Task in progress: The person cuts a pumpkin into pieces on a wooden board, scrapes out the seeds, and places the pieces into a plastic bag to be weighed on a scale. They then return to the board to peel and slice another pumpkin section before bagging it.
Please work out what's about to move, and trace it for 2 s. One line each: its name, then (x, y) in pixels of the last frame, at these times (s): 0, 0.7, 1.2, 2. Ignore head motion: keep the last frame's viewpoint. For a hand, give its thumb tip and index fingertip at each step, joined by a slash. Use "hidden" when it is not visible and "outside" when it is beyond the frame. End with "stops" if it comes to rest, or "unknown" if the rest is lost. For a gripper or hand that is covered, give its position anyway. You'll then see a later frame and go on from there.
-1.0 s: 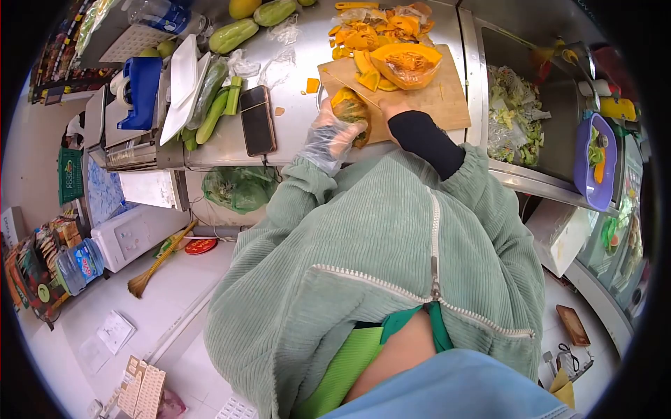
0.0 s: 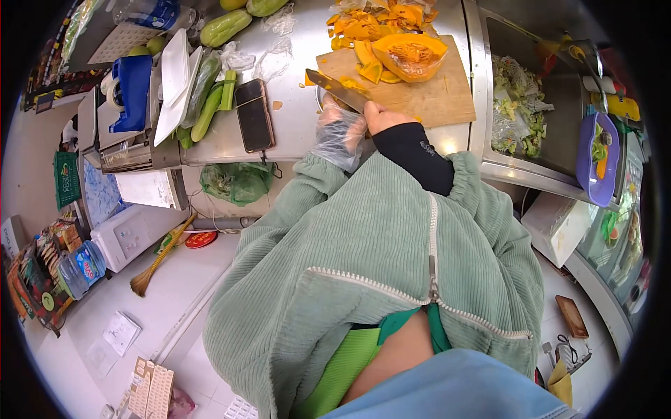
kitchen knife: (340, 91) (376, 92) (358, 99) (353, 97)
left hand: (373, 113)/(341, 89) (364, 109)/(349, 98) (363, 97)/(342, 82) (361, 98)/(344, 81)
right hand: (375, 121)/(378, 115) (408, 121)/(408, 116) (403, 135)/(404, 131) (384, 127)/(387, 127)

